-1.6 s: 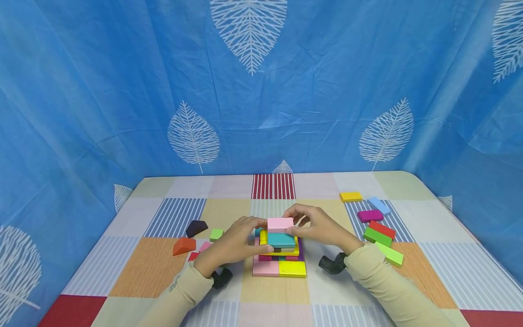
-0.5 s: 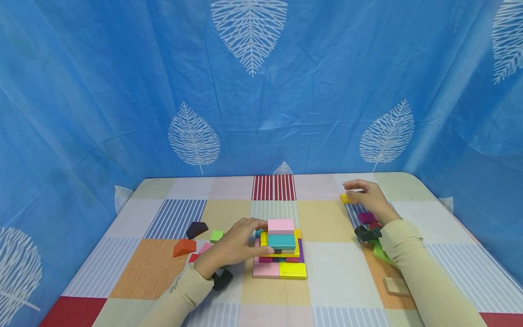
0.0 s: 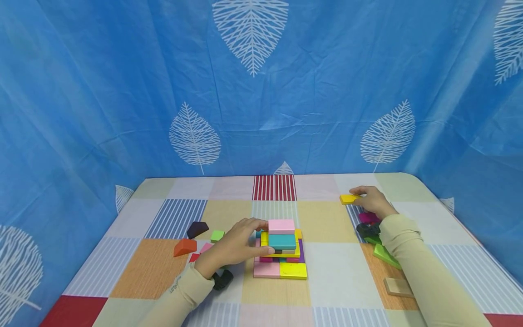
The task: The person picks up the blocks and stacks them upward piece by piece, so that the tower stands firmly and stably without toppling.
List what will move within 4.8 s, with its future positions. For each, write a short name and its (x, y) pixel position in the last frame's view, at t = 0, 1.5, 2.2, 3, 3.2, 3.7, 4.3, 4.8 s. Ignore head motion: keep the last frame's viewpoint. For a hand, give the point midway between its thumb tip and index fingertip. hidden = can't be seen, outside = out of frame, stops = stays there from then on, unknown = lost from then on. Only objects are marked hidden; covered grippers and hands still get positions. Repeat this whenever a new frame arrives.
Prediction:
yellow rectangular block: (350, 199) (313, 216) (293, 240) (285, 239) stops
right hand: (356, 199) (320, 221) (302, 245) (293, 239) (295, 231) (295, 233) (296, 232) (339, 227)

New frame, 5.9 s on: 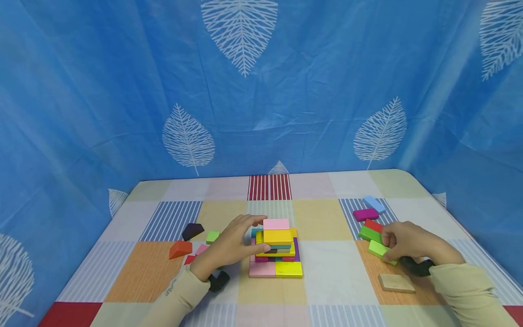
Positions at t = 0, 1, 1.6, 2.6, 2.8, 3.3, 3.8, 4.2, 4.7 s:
lime green rectangular block: (381, 252) (329, 228) (293, 220) (276, 220) stops
right hand: (388, 254) (331, 231) (295, 221) (278, 223) (278, 223) (299, 224) (350, 236) (382, 251) (401, 280)

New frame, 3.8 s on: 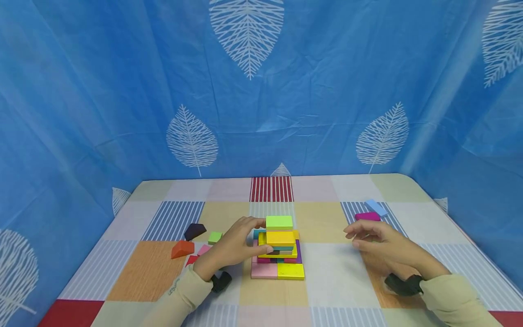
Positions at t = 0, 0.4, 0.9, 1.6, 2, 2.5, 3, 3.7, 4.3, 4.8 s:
natural wood rectangular block: (394, 290) (394, 290) (398, 286) (370, 265) (345, 252) (313, 239) (294, 238) (281, 237) stops
right hand: (353, 239) (385, 254) (404, 284) (376, 267) (350, 254) (317, 241) (300, 242) (288, 240) (291, 231) (290, 231)

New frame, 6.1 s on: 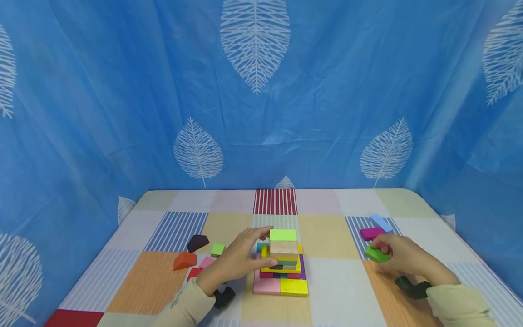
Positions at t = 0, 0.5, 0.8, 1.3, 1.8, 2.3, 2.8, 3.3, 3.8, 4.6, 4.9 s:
green rectangular block: (377, 255) (370, 251) (368, 252) (348, 262) (320, 239) (295, 234) (284, 233) stops
right hand: (377, 260) (370, 255) (368, 254) (357, 265) (327, 243) (302, 235) (292, 235) (291, 234) (306, 230) (381, 233) (390, 241)

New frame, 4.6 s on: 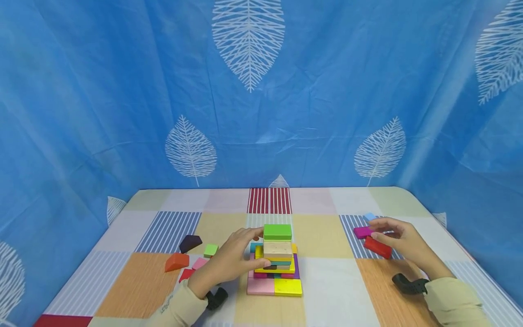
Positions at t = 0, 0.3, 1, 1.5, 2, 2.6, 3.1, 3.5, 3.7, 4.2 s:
red rectangular block: (378, 247) (378, 248) (364, 246) (339, 242) (308, 243) (284, 246) (279, 243) stops
right hand: (374, 231) (383, 239) (372, 250) (348, 244) (318, 246) (295, 250) (290, 247) (293, 237) (293, 237) (333, 221)

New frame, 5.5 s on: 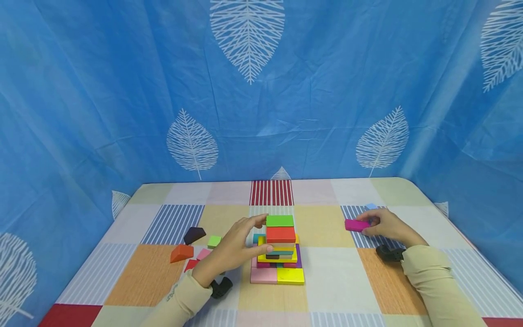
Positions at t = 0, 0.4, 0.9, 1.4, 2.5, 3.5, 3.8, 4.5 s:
magenta rectangular block: (357, 225) (335, 218) (313, 211) (293, 214) (280, 217) (284, 214) (305, 206) (324, 231)
right hand: (363, 228) (339, 221) (320, 213) (302, 215) (294, 213) (293, 214) (314, 209) (333, 231)

